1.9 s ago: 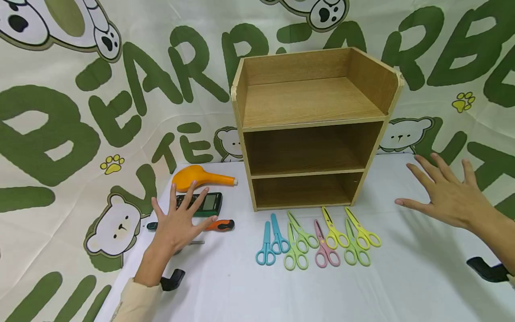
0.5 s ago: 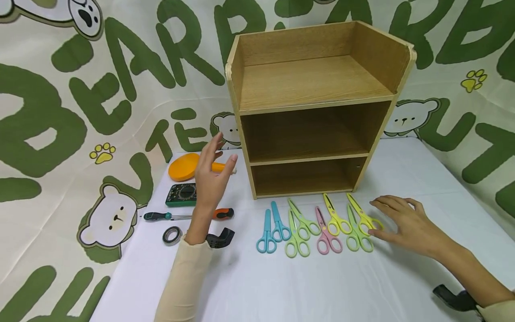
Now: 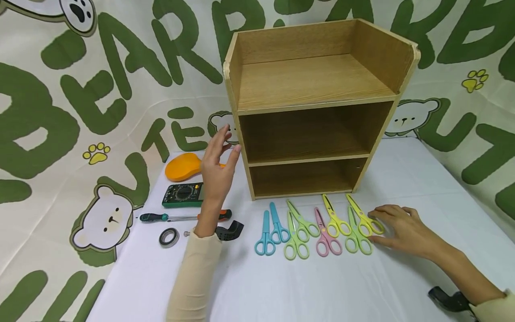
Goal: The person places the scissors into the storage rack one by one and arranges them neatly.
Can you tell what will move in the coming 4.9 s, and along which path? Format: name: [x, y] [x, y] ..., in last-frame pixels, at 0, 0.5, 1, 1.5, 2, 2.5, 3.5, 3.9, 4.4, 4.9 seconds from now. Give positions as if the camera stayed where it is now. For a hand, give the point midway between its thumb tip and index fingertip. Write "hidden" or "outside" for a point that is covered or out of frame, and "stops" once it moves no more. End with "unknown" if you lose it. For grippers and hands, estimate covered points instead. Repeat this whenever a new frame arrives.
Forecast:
yellow scissors: [365, 219] [365, 219] [371, 220] [372, 203] [362, 173] [330, 120] [264, 85] [254, 90] stops
right hand: [367, 230] [364, 231] [371, 234] [374, 223] [369, 198] [333, 139] [260, 97] [251, 102] [255, 94] [310, 144]

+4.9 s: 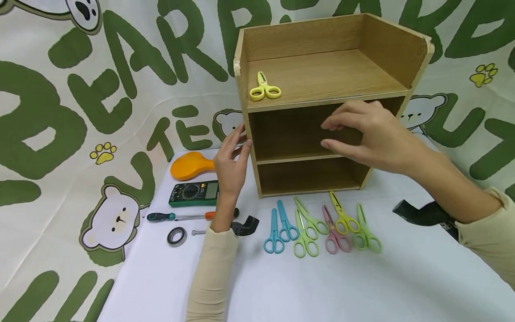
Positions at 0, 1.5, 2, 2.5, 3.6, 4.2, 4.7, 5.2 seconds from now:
mint green scissors: [365, 231] [365, 229] [373, 229] [381, 210] [317, 84] [291, 84] stops
right hand: [322, 141] [363, 245] [372, 245] [380, 232] [318, 99] [288, 93] [288, 91] [320, 96]

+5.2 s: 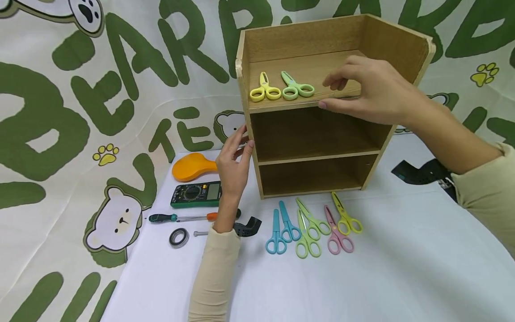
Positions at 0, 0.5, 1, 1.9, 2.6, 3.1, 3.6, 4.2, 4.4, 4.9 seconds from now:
yellow scissors: [345, 217] [345, 217] [345, 217] [350, 217] [362, 214] [371, 186] [359, 111] [333, 76] [328, 82] [326, 83]
right hand: [322, 96] [353, 181] [350, 223] [350, 229] [362, 232] [375, 209] [363, 129] [334, 84] [329, 87] [336, 86]

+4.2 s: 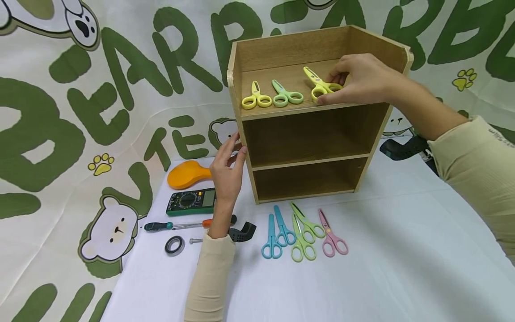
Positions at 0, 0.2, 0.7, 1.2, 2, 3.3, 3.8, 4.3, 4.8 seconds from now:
pink scissors: [330, 234] [330, 234] [330, 234] [330, 234] [330, 234] [338, 231] [356, 205] [366, 133] [348, 80]
right hand: [321, 91] [316, 94] [323, 93] [347, 155] [333, 235] [339, 247] [358, 225] [371, 152] [351, 90]

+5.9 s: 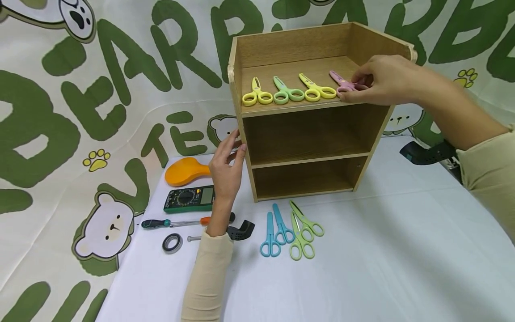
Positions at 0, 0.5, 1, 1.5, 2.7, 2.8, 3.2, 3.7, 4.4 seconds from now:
light green scissors: [307, 223] [307, 223] [307, 223] [306, 222] [315, 216] [314, 209] [301, 170] [272, 147] [262, 145]
right hand: [347, 90] [348, 156] [322, 210] [311, 231] [315, 232] [316, 225] [300, 183] [270, 156] [262, 156]

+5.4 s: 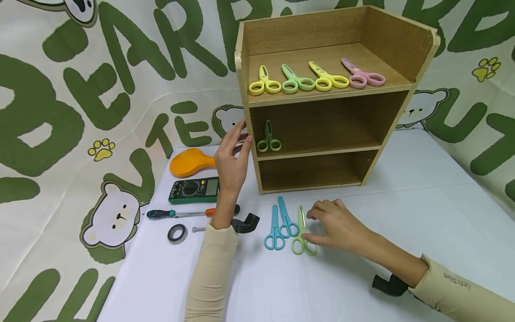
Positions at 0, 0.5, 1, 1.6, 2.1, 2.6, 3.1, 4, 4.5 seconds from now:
light green scissors: [303, 233] [305, 231] [308, 230] [314, 196] [298, 141] [290, 138] stops
right hand: [302, 232] [309, 247] [307, 247] [313, 214] [296, 152] [289, 148] [296, 165] [295, 226] [292, 226]

